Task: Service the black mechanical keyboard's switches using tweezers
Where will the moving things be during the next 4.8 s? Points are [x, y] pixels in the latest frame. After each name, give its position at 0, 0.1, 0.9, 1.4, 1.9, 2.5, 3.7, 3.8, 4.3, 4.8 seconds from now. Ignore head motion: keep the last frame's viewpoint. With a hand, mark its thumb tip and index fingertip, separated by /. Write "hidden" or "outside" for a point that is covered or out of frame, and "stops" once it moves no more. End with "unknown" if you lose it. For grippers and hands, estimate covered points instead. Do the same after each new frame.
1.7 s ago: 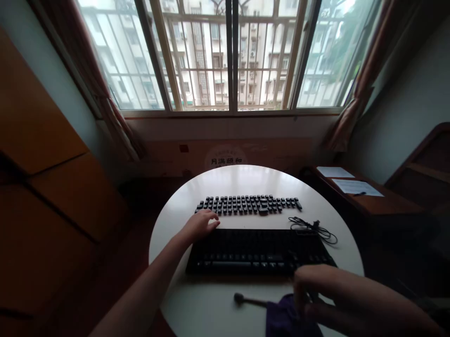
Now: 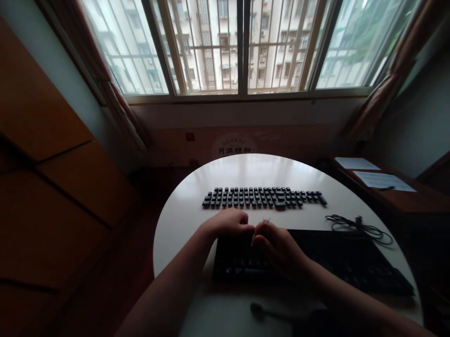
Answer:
wire keycap puller with tweezer end: [260, 231] [258, 236] [243, 242] [243, 248] [237, 260] [242, 257] [271, 224] [271, 225] [281, 217] [272, 229]
wide black keycap: hidden hidden hidden hidden hidden hidden [257, 226] [257, 226] [230, 195] [203, 212]
left hand: [253, 231]/[243, 232] [252, 235]/[244, 233] [245, 239]/[246, 234] [248, 240]/[246, 234] [248, 240]/[246, 234] [247, 240]/[246, 233] [255, 233]/[254, 226] [255, 234]/[256, 227] [226, 204]/[232, 195] [198, 217]/[200, 213]
right hand: [255, 239]/[257, 245] [253, 243]/[253, 247] [234, 247]/[234, 249] [232, 259]/[234, 261] [225, 271]/[228, 271] [228, 266]/[231, 266] [262, 224]/[265, 228] [261, 224]/[264, 229] [271, 219]/[275, 224] [261, 231]/[266, 235]

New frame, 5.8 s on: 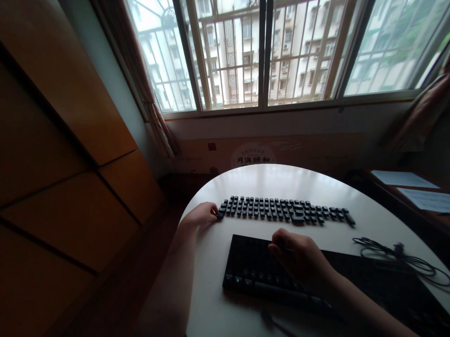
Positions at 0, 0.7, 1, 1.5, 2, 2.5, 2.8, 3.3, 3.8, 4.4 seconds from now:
wire keycap puller with tweezer end: [283, 247] [282, 249] [282, 247] [272, 253] [265, 258] [255, 269] [261, 261] [274, 241] [286, 236] [287, 234]
small black keycap: hidden hidden hidden hidden hidden hidden hidden [257, 256] [269, 233] [264, 227]
left hand: [218, 221]/[218, 216] [219, 221]/[218, 215] [211, 211]/[213, 209] [265, 227]/[257, 229] [269, 234]/[262, 235] [269, 234]/[261, 235] [268, 233]/[260, 235] [266, 224]/[259, 234] [271, 236]/[273, 231] [269, 233]/[272, 231]
right hand: [271, 246]/[277, 250] [269, 248]/[275, 251] [269, 247]/[275, 251] [258, 260]/[263, 267] [251, 263]/[255, 266] [246, 280]/[251, 280] [249, 271]/[254, 272] [266, 241]/[267, 248] [274, 234]/[275, 237] [274, 230]/[276, 234]

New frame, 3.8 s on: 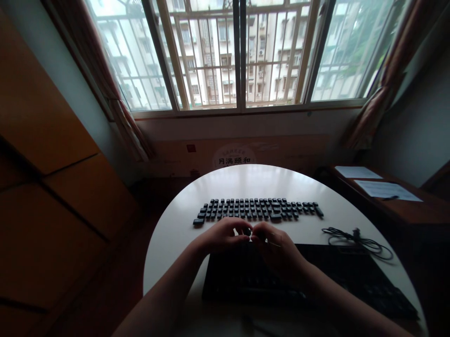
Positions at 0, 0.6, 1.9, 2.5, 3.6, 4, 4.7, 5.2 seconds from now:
wire keycap puller with tweezer end: [264, 239] [265, 236] [263, 243] [262, 244] [260, 252] stops
small black keycap: [248, 237] [244, 231] [208, 210] [207, 218] [206, 224] stops
left hand: [250, 240]/[253, 234] [249, 237]/[252, 235] [210, 210]/[211, 209] [209, 218]/[209, 218] [206, 228]/[211, 224] [197, 221]/[204, 217] [203, 226]/[209, 223] [205, 220]/[208, 219]
right hand: [253, 238]/[254, 240] [252, 234]/[255, 238] [251, 243]/[254, 245] [251, 243]/[255, 247] [249, 254]/[253, 257] stops

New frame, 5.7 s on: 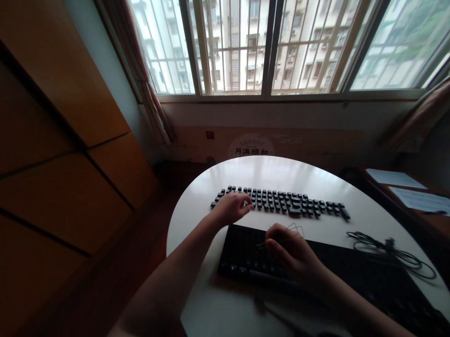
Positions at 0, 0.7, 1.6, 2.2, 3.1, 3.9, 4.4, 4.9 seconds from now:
wire keycap puller with tweezer end: [278, 238] [262, 246] [274, 229] [285, 219] [282, 221] stops
small black keycap: hidden hidden [262, 243] [268, 221] [249, 197] [241, 190] stops
left hand: [250, 207]/[250, 208] [263, 224]/[263, 224] [261, 221]/[260, 223] [267, 226]/[267, 227] [251, 199]/[249, 199] [243, 193]/[241, 190] [240, 190]/[240, 187] [239, 190]/[239, 187]
right hand: [265, 244]/[268, 248] [251, 257]/[255, 259] [267, 226]/[265, 234] [278, 215]/[275, 221] [279, 215]/[275, 220] [277, 217]/[274, 223] stops

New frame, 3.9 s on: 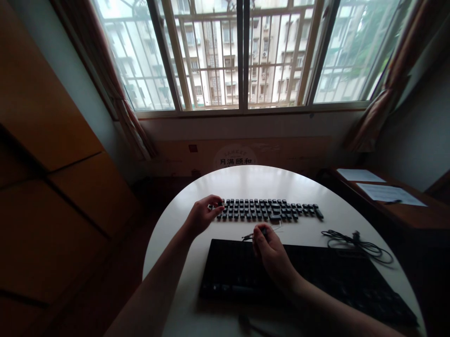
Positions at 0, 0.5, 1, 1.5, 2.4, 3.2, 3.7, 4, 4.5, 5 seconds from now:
wire keycap puller with tweezer end: [261, 233] [260, 234] [260, 235] [260, 235] [261, 236] [260, 237] [261, 236] [261, 237] [249, 248] hidden
small black keycap: [220, 206] [218, 204] [218, 204] [209, 200] [212, 221] [210, 219] [210, 221] stops
left hand: [224, 208]/[222, 205] [220, 205]/[221, 202] [219, 206]/[220, 202] [210, 202]/[212, 199] [211, 227]/[215, 223] [209, 225]/[214, 221] [234, 227]/[233, 228] [248, 233]/[247, 233] [251, 239]/[244, 244] [249, 245]/[245, 245]
right hand: [255, 229]/[255, 235] [254, 230]/[254, 236] [253, 231]/[254, 237] [253, 231]/[254, 237] [253, 232]/[254, 239] [252, 233]/[253, 240] [253, 233]/[254, 240] [252, 235]/[253, 243] [241, 246]/[239, 251] unknown

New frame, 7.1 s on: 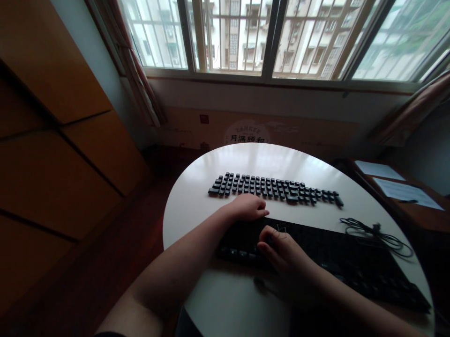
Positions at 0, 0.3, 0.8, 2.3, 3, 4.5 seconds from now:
wire keycap puller with tweezer end: [271, 238] [266, 250] [274, 237] [302, 214] [309, 212] [302, 215]
small black keycap: hidden hidden hidden [275, 213] [233, 187] [231, 192]
left hand: [268, 215]/[260, 216] [268, 215]/[260, 215] [267, 213]/[259, 215] [275, 216]/[286, 209] [233, 189]/[237, 185] [228, 198]/[235, 194]
right hand: [257, 246]/[263, 250] [253, 254]/[259, 257] [262, 238]/[265, 244] [290, 211]/[290, 217] [294, 210]/[295, 214] [289, 214]/[289, 221]

